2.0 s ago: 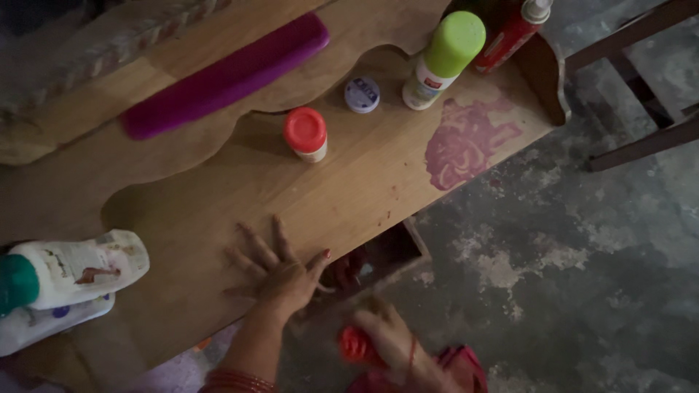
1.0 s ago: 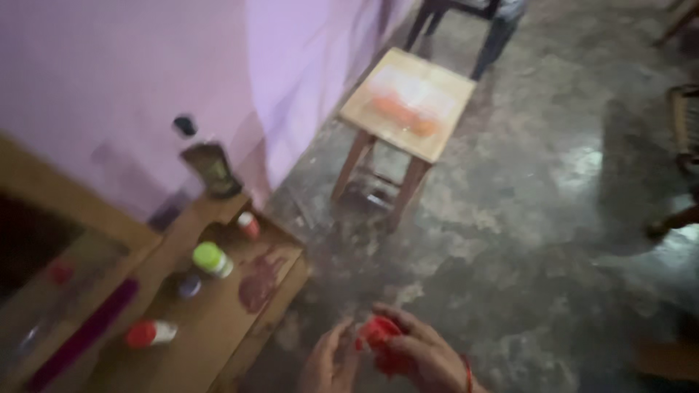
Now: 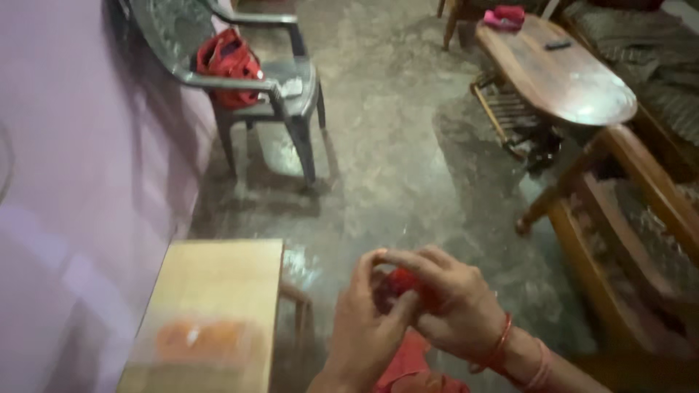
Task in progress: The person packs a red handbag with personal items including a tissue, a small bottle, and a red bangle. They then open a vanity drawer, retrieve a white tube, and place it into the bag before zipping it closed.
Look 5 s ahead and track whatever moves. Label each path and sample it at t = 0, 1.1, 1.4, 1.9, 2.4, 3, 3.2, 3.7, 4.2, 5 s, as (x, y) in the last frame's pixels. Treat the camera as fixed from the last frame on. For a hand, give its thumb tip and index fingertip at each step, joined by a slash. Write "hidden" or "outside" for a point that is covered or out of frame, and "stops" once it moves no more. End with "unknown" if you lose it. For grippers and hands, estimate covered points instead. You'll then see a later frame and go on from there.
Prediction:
red hair claw clip: (405, 287) (345, 13) (312, 7) (260, 11) (233, 42) hidden hidden hidden hidden (233, 48)
red handbag: (229, 69) (229, 69) (229, 69) (233, 59) (231, 67) (227, 65) (228, 66) (239, 89) (241, 92) (228, 65)
left hand: (413, 290)/(394, 253) (309, 48)/(303, 50) (290, 64)/(281, 67) (242, 61)/(233, 59) (230, 69)/(226, 68) (214, 61)/(206, 55) (216, 60)/(208, 54) (216, 103)/(208, 106) (213, 104)/(213, 109) (224, 84)/(215, 72)
right hand: (407, 300)/(385, 251) (341, 34)/(334, 26) (309, 24)/(303, 21) (264, 28)/(252, 15) (243, 51)/(231, 46) (235, 65)/(232, 66) (235, 68)/(231, 68) (241, 82)/(236, 84) (247, 85)/(248, 88) (239, 29)/(236, 11)

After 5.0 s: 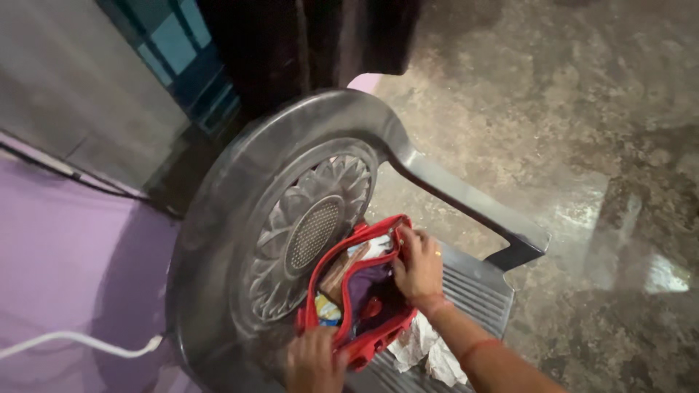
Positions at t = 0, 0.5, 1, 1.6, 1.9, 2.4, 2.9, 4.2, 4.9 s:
red handbag: (358, 290) (368, 291) (361, 291) (366, 288) (365, 291) (366, 290) (358, 286) (363, 279) (403, 322)
left hand: (343, 355)/(333, 324) (347, 342)/(337, 337) (334, 351)/(329, 343) (361, 334)/(338, 298) (373, 354)/(360, 320) (380, 361)/(367, 313) (371, 374)/(361, 342) (359, 375)/(347, 349) outside/(399, 378)
right hand: (398, 259)/(404, 230) (405, 254)/(410, 211) (414, 239)/(415, 219) (409, 291)/(422, 298) (383, 306)/(378, 303) (375, 289)/(380, 294) (387, 297)/(383, 292) (376, 282)/(380, 289) (428, 317)/(421, 310)

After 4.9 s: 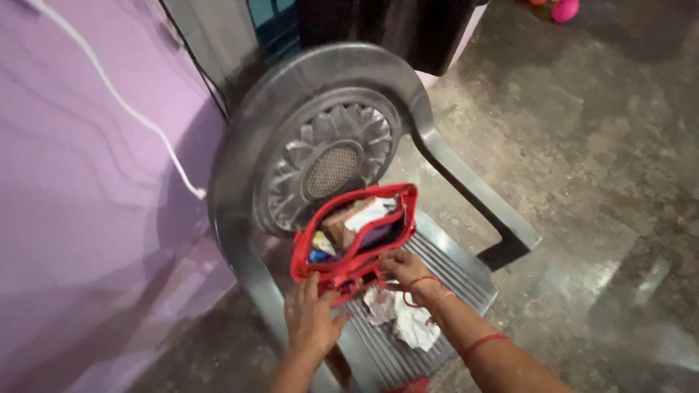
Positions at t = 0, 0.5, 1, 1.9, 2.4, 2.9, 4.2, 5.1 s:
red handbag: (354, 242) (353, 265) (353, 265) (364, 202) (367, 199) (364, 201) (368, 193) (371, 193)
left hand: (347, 318)/(336, 294) (374, 370)/(364, 345) (372, 385)/(360, 363) (400, 207)/(383, 183) (413, 226)/(392, 209) (407, 188)/(406, 186) (410, 193)/(407, 200) (407, 196)/(407, 197)
right hand: (381, 262)/(379, 258) (385, 305)/(381, 298) (379, 314)/(375, 306) (424, 176)/(418, 168) (418, 178)/(411, 166) (422, 177)/(416, 174) (423, 183)/(417, 177) (421, 185)/(418, 177)

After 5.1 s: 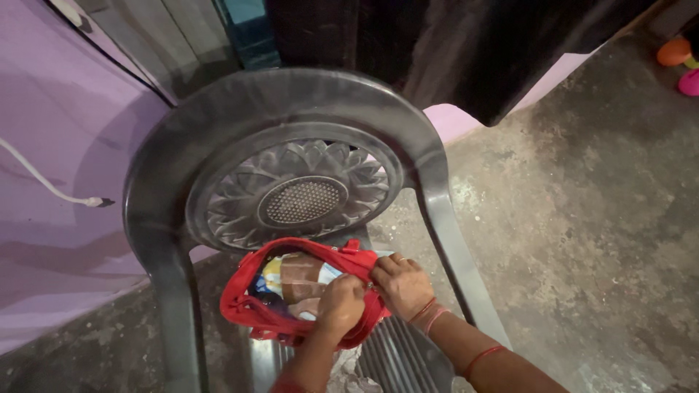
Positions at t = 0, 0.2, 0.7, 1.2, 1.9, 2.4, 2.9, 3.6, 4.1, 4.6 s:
red handbag: (306, 290) (305, 292) (303, 293) (298, 299) (308, 303) (306, 303) (313, 299) (307, 302) (302, 307) (309, 306)
left hand: (360, 287)/(361, 286) (353, 283)/(350, 287) (337, 285)/(336, 283) (336, 285)/(333, 287) (309, 285)/(298, 273) (309, 286)/(307, 285) (319, 293)/(314, 292) (274, 289)/(269, 289) (281, 316)/(259, 289) (294, 329)/(288, 303)
right hand: (374, 286)/(374, 275) (375, 283)/(374, 271) (375, 282)/(375, 270) (363, 284)/(364, 277) (334, 295)/(328, 281) (324, 307)/(321, 283) (327, 309)/(328, 290) (360, 298)/(353, 289) (278, 320)/(268, 306) (288, 313)/(281, 305)

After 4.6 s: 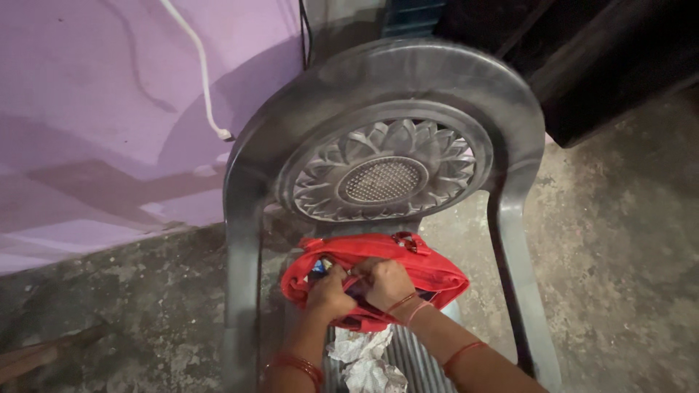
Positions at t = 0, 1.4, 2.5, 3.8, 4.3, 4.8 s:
red handbag: (372, 278) (375, 278) (374, 276) (362, 249) (367, 249) (367, 254)
left hand: (349, 299)/(343, 274) (351, 271)/(347, 270) (292, 261)/(291, 263) (434, 262)/(422, 267) (419, 265)/(416, 259) (429, 267)/(425, 270)
right hand: (361, 279)/(355, 271) (357, 280)/(361, 263) (370, 271)/(369, 263) (451, 264)/(448, 252) (451, 267)/(443, 251) (443, 266)/(448, 257)

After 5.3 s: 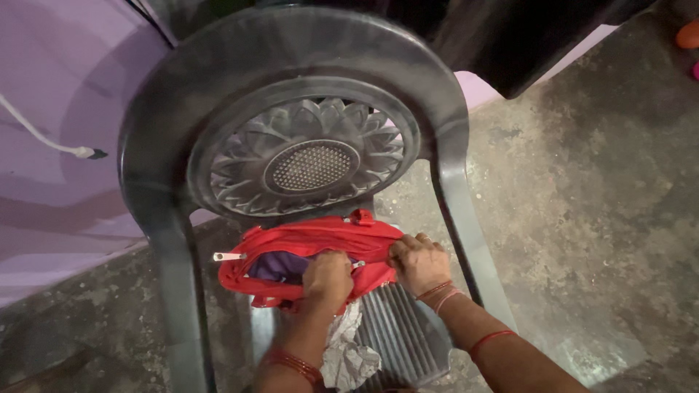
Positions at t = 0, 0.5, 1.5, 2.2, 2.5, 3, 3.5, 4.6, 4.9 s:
red handbag: (311, 261) (309, 269) (307, 279) (314, 289) (307, 291) (291, 329) outside outside outside
left hand: (346, 268)/(344, 269) (310, 277)/(309, 279) (247, 321)/(245, 303) (244, 289)/(247, 284) (242, 304)/(246, 291) (258, 357)/(250, 340) outside outside outside
right hand: (392, 258)/(395, 255) (378, 265)/(380, 259) (371, 286)/(371, 275) (341, 284)/(335, 268) (335, 294)/(331, 274) (304, 342)/(297, 327) outside outside outside

